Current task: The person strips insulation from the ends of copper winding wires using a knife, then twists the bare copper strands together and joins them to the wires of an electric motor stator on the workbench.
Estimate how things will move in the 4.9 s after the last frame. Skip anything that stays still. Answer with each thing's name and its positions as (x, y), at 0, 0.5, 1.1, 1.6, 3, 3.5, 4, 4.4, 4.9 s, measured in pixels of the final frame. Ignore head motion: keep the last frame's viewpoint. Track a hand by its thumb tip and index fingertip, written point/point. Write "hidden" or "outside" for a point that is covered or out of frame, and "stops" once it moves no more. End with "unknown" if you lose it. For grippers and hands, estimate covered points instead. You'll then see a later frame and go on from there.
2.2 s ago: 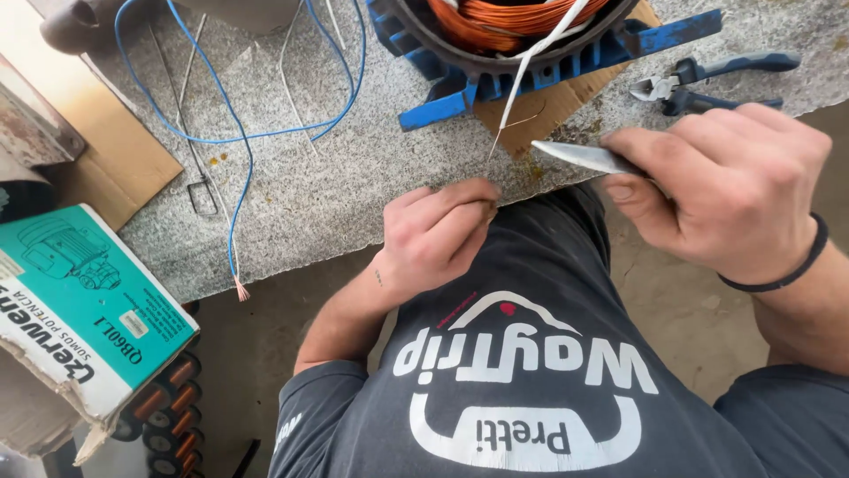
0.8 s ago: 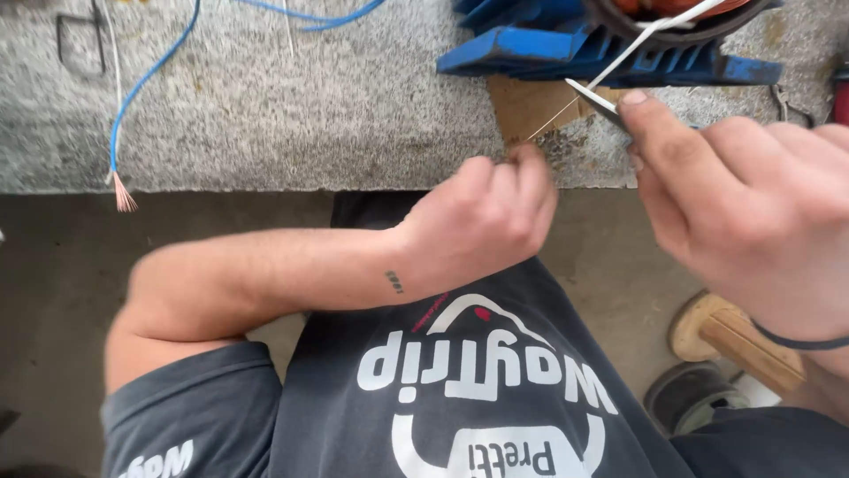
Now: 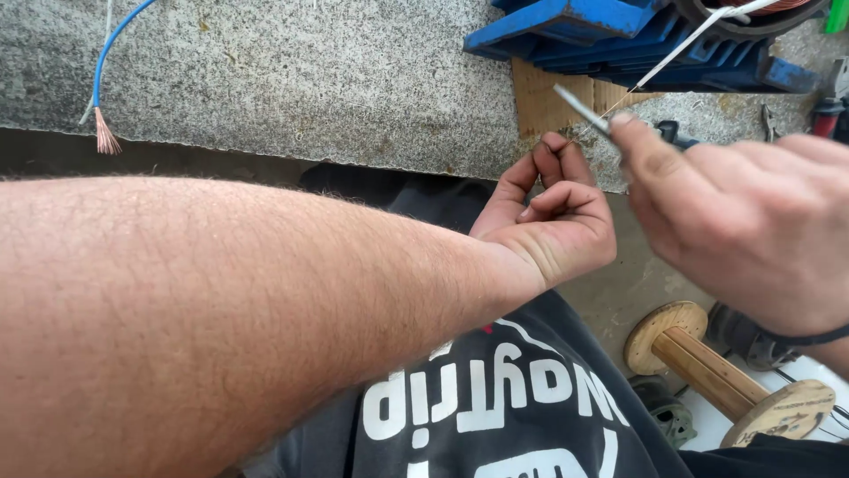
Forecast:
steel knife: (600, 122) (594, 139) (628, 106) (571, 155) (537, 137) (535, 140) (513, 170) (493, 195) (504, 194)
white-sleeved copper winding lead: (637, 86) (635, 82) (634, 87) (628, 90) (565, 119) (554, 120) (543, 133) (550, 130) (564, 131)
left hand: (538, 150)/(538, 139) (531, 145)/(534, 136) (536, 152)/(535, 143) (534, 151)/(534, 143) (511, 205)/(497, 199) (482, 193)/(478, 190) (475, 197)/(466, 196) (514, 210)/(508, 207) (528, 215)/(527, 213)
right hand: (634, 173)/(618, 123) (648, 186)/(627, 125) (670, 177)/(652, 105) (631, 205)/(596, 141) (636, 185)/(651, 157) (618, 193)/(633, 170) (574, 204)/(598, 189) (591, 212)/(615, 192) (631, 214)/(633, 190)

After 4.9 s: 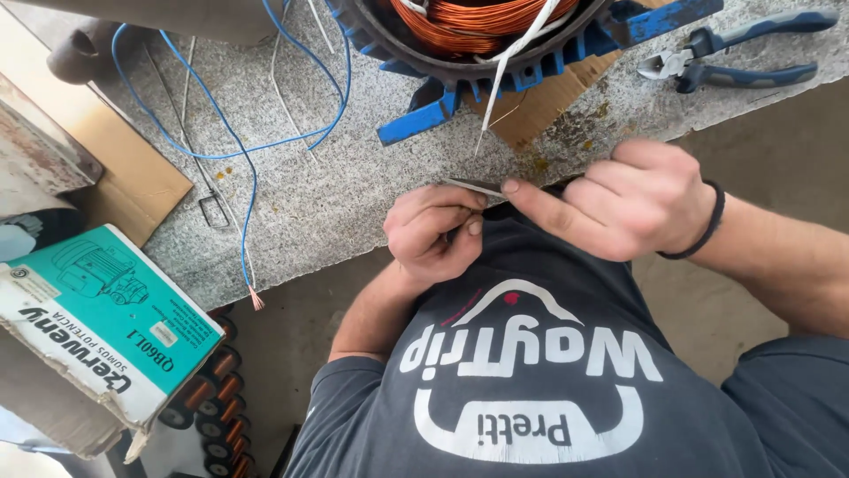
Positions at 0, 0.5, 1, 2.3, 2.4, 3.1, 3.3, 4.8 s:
steel knife: (494, 191) (606, 157) outside outside stops
white-sleeved copper winding lead: (486, 126) (498, 133) (482, 137) (499, 3) (502, 27) (492, 47) (493, 61) (485, 96)
left hand: (480, 215)/(469, 218) (490, 240)/(487, 243) (451, 184)/(520, 133) (446, 126)/(460, 144) (451, 85)/(464, 109) (479, 127)/(500, 123) (479, 152)/(493, 146) (500, 171)/(491, 169)
right hand: (561, 169)/(526, 160) (634, 169)/(624, 147) (785, 34)/outside (508, 145)/(492, 170) (512, 154)/(498, 175) (539, 127)/(526, 156) (521, 56)/(486, 92) outside/(705, 5)

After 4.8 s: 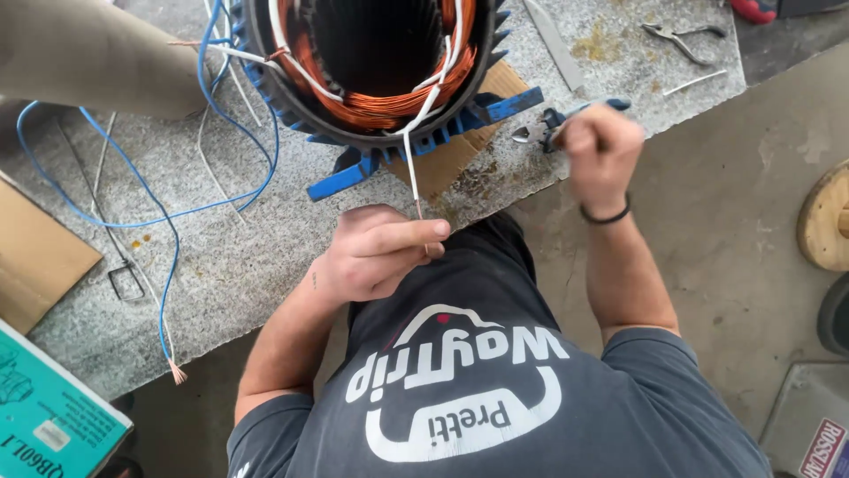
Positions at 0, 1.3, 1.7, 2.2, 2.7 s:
steel knife: (554, 45) (547, 38) (652, 124) (415, 194) (423, 180)
white-sleeved copper winding lead: (415, 194) (416, 164) (408, 180) (413, 172) (412, 174)
left hand: (434, 252)/(428, 250) (391, 234)/(389, 224) (406, 254)/(407, 235) (414, 250)/(409, 237) (418, 257)/(410, 253)
right hand: (564, 123)/(558, 132) (563, 51)/(566, 41) (642, 119)/(636, 81) (430, 195)/(419, 180) (450, 186)/(437, 173)

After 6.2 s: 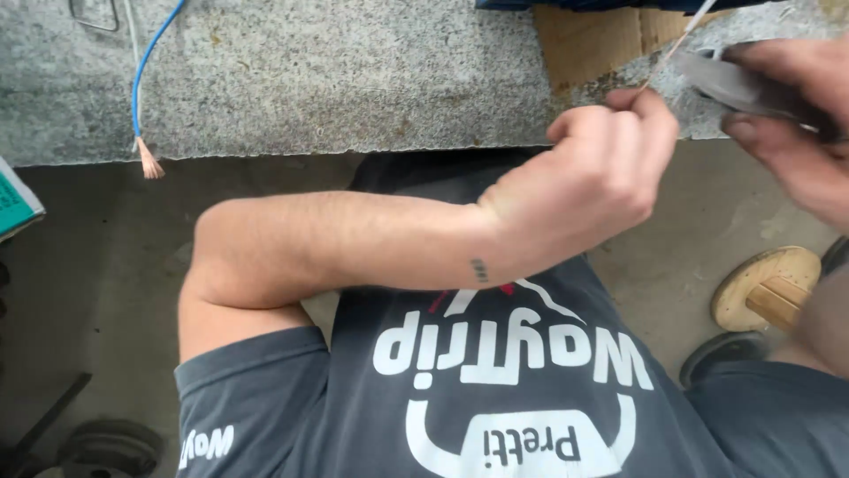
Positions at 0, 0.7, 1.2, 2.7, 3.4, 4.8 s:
steel knife: (756, 93) (645, 102) (653, 110) (745, 117) (783, 121) (665, 181)
white-sleeved copper winding lead: (686, 33) (656, 83) (642, 83) (632, 95) (627, 93) (618, 121)
left hand: (600, 123)/(592, 101) (616, 204)/(611, 193) (583, 196)/(572, 204) (580, 204)/(566, 207) (575, 209)/(562, 215) (584, 133)/(597, 115)
right hand: (748, 123)/(753, 67) (646, 99)/(645, 85) (646, 115)/(646, 97) (715, 145)/(742, 121) (744, 137)/(755, 126) (605, 179)/(619, 165)

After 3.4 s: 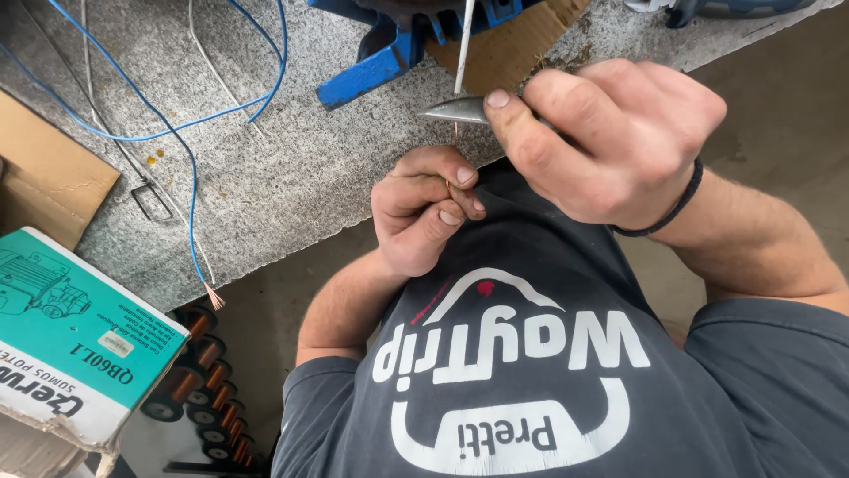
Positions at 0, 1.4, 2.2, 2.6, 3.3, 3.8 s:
steel knife: (475, 110) (522, 153) (583, 164) outside outside outside
blue-handled cutting pliers: (710, 8) (710, 8) (710, 8) (710, 8) outside (531, 158)
white-sleeved copper winding lead: (458, 90) (471, 113) (437, 173) (428, 146) (439, 123) (438, 122)
left hand: (456, 213)/(469, 214) (431, 149)/(443, 123) (454, 233)/(457, 222) (361, 204)/(367, 187) (419, 196)/(423, 183) (428, 198)/(422, 191)
right hand: (526, 100)/(506, 98) (487, 168)/(494, 149) (563, 151)/(567, 141) outside (658, 33)/outside (542, 180)/(510, 127)

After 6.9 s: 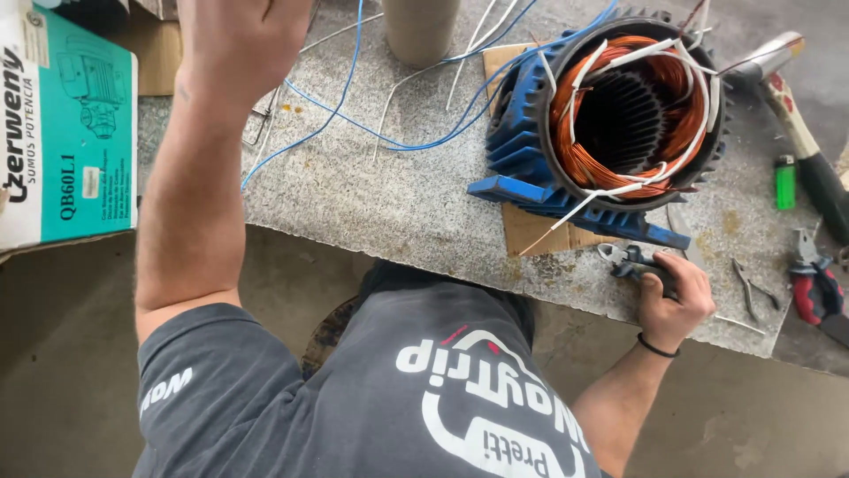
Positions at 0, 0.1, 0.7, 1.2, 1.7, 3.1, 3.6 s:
blue-handled cutting pliers: (639, 264) (641, 268) (644, 259) (657, 250) (673, 261) stops
blue insulated wire: (336, 113) (336, 113) (336, 113) (336, 113) (487, 139) (504, 147) (510, 65)
white-sleeved copper winding lead: (554, 227) (554, 227) (554, 227) (554, 227) (554, 227) (554, 227) (685, 236)
left hand: outside/(293, 6) outside/(293, 11) (238, 78)/(230, 58) (253, 176)/(289, 155) (527, 281)/(564, 272) (531, 248)/(562, 240) (600, 215)/(661, 215)
right hand: (643, 266)/(661, 257) (647, 267)/(663, 262) (653, 266)/(659, 259) (666, 259)/(671, 253) (660, 330)/(657, 322) (589, 293)/(607, 294) (672, 219)/(710, 222)

